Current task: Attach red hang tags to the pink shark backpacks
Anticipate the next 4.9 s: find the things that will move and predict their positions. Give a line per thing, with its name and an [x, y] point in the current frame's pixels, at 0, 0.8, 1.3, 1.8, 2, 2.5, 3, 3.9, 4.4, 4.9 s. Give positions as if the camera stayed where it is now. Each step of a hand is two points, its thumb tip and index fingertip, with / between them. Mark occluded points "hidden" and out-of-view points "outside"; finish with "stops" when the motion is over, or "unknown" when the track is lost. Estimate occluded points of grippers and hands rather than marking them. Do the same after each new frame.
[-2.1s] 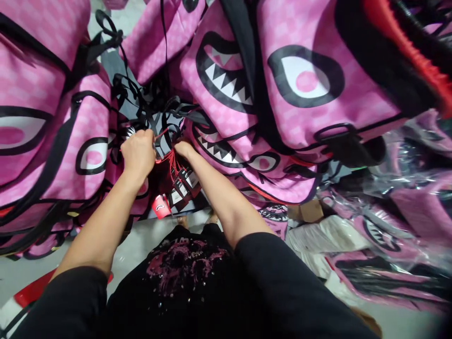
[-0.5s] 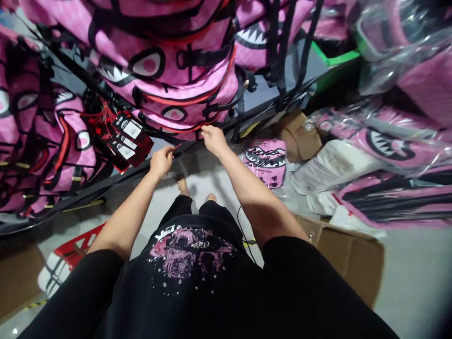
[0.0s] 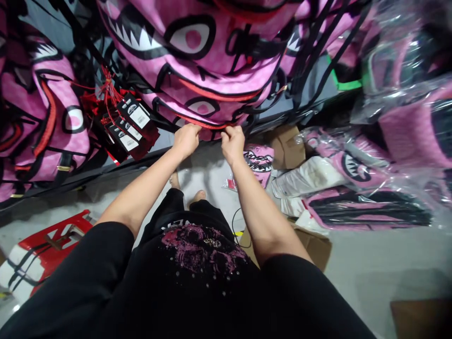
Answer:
red and black hang tag: hidden [193, 151] [194, 154] [196, 156] [197, 157] [207, 147] [206, 148] [205, 149] hidden hidden
left hand: [195, 134]/[202, 135] [196, 136]/[203, 135] [200, 138]/[206, 136] [198, 149]/[204, 140] [200, 142]/[202, 140] [207, 147]/[209, 149] [204, 138]/[206, 140] [209, 139]/[204, 141] stops
right hand: [222, 133]/[220, 135] [215, 133]/[213, 133] [218, 132]/[215, 135] [222, 138]/[224, 140] [211, 141]/[217, 141] [208, 140]/[215, 140] [210, 129]/[213, 136] [209, 133]/[211, 135] [207, 135]/[207, 135] [207, 137]/[208, 138]

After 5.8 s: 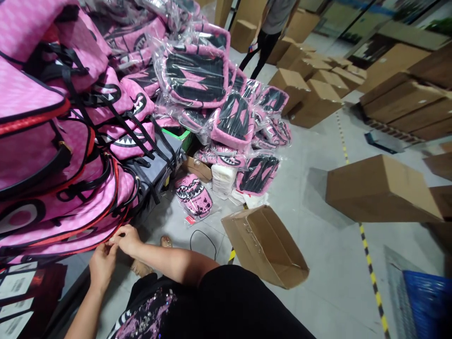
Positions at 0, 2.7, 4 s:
left hand: [117, 243]/[115, 245] [127, 234]/[129, 236] [119, 246]/[123, 245]
right hand: [108, 239]/[111, 237] [210, 168]/[208, 164] [112, 246]/[122, 241]

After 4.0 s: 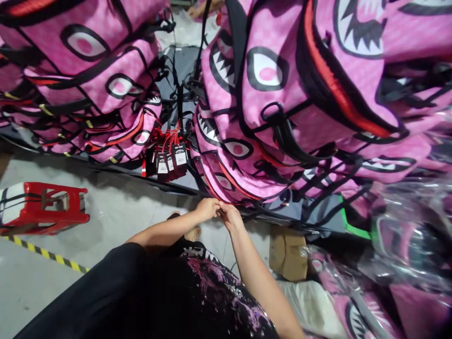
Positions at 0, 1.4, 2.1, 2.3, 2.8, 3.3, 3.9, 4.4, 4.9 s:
red and black hang tag: hidden hidden [174, 126] [205, 175] [204, 214] [227, 225] [219, 225] hidden hidden
left hand: [218, 206]/[219, 208] [166, 124]/[165, 129] [157, 120]/[163, 109] [197, 166]/[205, 166] [216, 195]/[217, 197] [238, 208]/[243, 203] [230, 212]/[236, 205] [241, 217]/[247, 220] [247, 216]/[248, 218]
right hand: [218, 201]/[221, 205] [174, 126]/[171, 126] [192, 169]/[188, 169] [247, 205]/[250, 202] [250, 207]/[247, 203] [259, 209]/[253, 209] [253, 210]/[250, 213] [250, 224]/[253, 223] unknown

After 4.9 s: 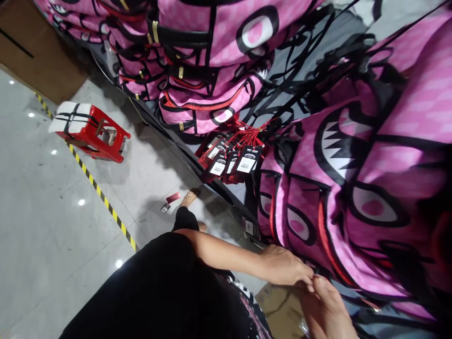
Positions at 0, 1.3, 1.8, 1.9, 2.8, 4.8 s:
left hand: [309, 283]/[307, 283] [310, 280]/[306, 274] [314, 282]/[310, 278] [313, 281]/[309, 279] [319, 283]/[315, 280] [164, 190]/[163, 191]

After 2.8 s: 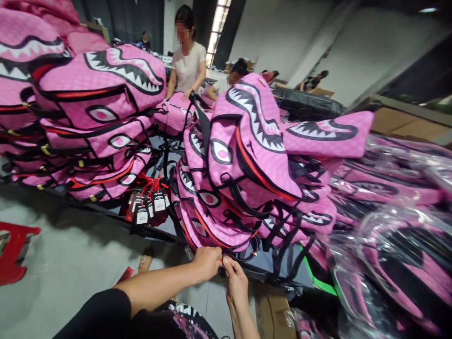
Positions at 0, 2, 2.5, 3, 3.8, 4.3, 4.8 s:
red and black hang tag: [125, 276] [125, 276] [123, 276] [120, 275] [166, 262] [180, 245] [192, 241]
left hand: [221, 261]/[221, 261] [99, 274]/[97, 277] unknown

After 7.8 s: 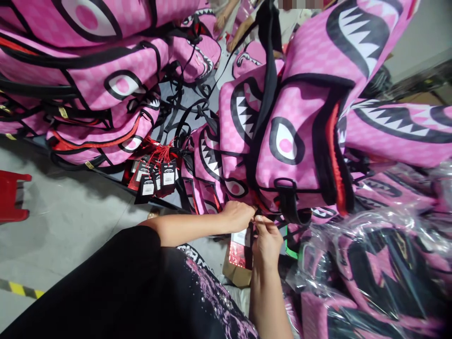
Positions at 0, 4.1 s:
red and black hang tag: [240, 247] [233, 226]
left hand: [249, 216]/[251, 214] [248, 205]/[250, 203]

